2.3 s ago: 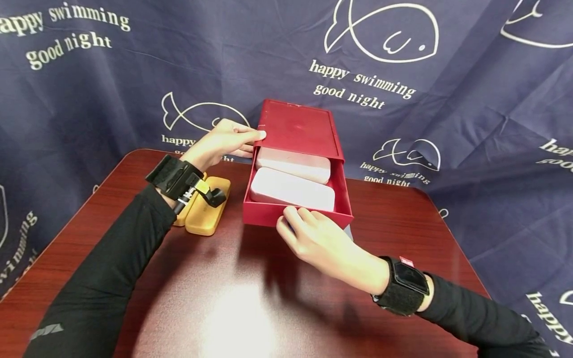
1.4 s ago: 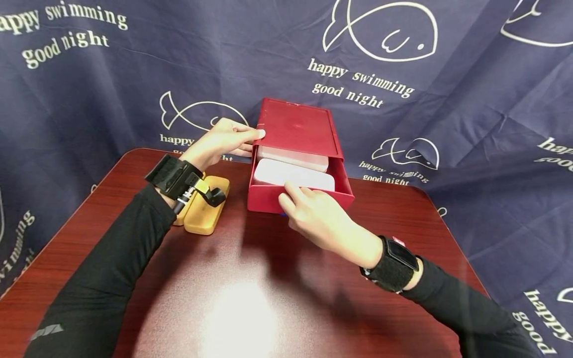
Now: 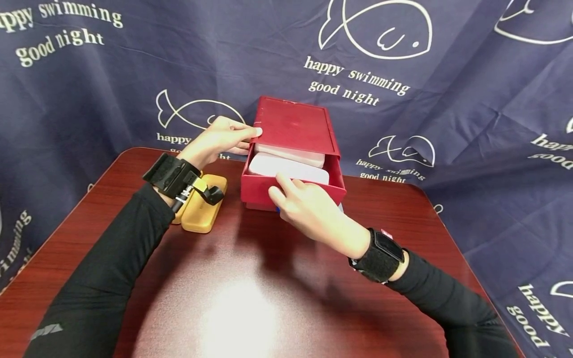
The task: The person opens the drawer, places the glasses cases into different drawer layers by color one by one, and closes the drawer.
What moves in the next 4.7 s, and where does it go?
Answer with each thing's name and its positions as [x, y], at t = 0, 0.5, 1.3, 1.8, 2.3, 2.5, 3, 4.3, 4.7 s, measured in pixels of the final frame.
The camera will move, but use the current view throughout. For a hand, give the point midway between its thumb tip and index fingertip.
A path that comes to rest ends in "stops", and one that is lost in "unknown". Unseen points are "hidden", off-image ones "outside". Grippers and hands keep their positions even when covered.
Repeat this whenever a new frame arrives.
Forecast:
red drawer with blue knob: [294, 181] [294, 169] [294, 161] stops
right hand: [280, 195] [283, 178] [281, 161] [285, 166] [279, 178] [275, 188] [279, 193] [275, 192] [275, 199]

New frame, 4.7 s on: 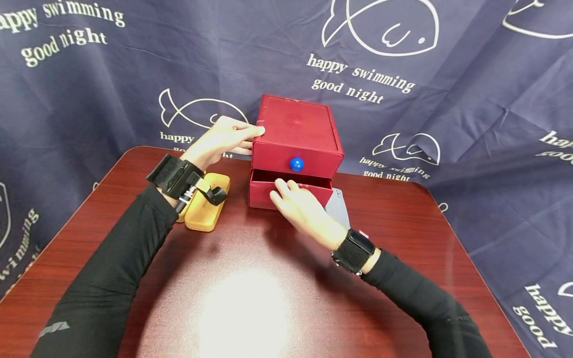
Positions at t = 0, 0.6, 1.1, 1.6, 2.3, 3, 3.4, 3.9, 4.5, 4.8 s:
red drawer with blue knob: [290, 191] [291, 196] [292, 206] [291, 214] [290, 218] stops
yellow glasses case: [182, 216] [182, 216] [182, 216] [182, 216] [182, 216] [182, 216] [182, 216] [181, 197] [181, 192] [179, 191]
left hand: [259, 130] [259, 130] [259, 131] [259, 131] [260, 129] [247, 128] [207, 146] [180, 191] [175, 192] [172, 192]
right hand: [277, 199] [278, 216] [279, 236] [279, 252] [281, 263] [315, 170] [335, 128] [336, 138] stops

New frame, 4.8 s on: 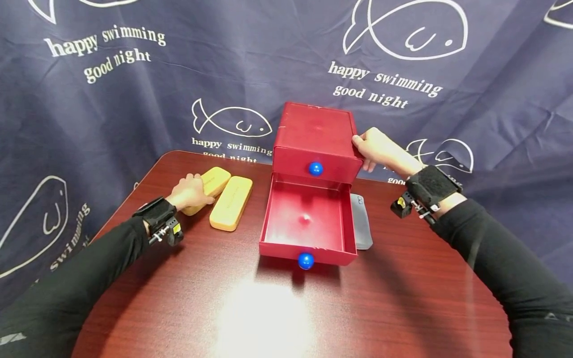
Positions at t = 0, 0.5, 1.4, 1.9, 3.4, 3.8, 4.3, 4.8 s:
yellow glasses case: [204, 190] [202, 189] [221, 132] [300, 143] [309, 200] stops
left hand: [200, 192] [197, 195] [219, 130] [294, 146] [304, 209] [305, 209] [306, 201] [305, 198]

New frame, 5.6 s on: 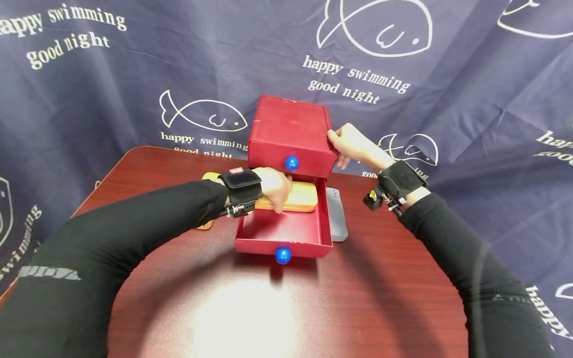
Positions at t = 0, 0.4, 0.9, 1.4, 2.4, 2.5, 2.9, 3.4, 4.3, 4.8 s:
yellow glasses case: [204, 223] [204, 223] [204, 223] [204, 223] [204, 200] [204, 200] [204, 199] [200, 198] [195, 199] [197, 185]
left hand: [280, 196] [273, 200] [260, 182] [214, 150] [206, 195] [207, 196] [205, 197] [200, 200] [196, 196] [199, 185]

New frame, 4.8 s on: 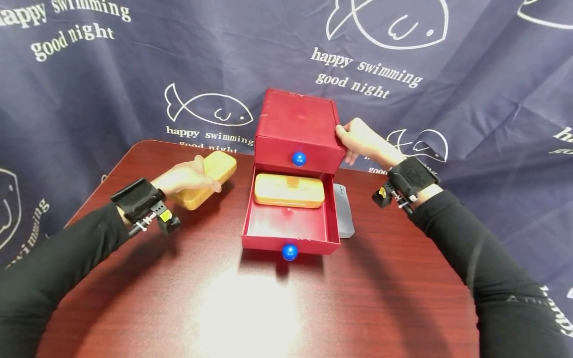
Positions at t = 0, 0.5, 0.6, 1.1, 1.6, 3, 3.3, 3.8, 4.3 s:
yellow glasses case: [204, 181] [215, 152] [218, 146] [234, 119] [248, 101] [321, 160] [319, 175] [315, 193] [304, 206]
left hand: [205, 181] [220, 155] [222, 145] [237, 113] [250, 95] [322, 165] [322, 180] [318, 197] [308, 211]

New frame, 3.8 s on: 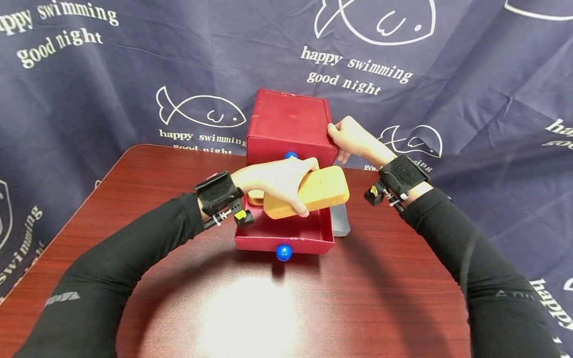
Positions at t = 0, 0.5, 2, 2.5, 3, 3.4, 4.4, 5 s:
yellow glasses case: [306, 192] [296, 206] [283, 222] [282, 223] [280, 225] stops
left hand: [309, 196] [301, 210] [300, 220] [279, 230] [292, 224] [281, 228] [308, 239] [300, 249]

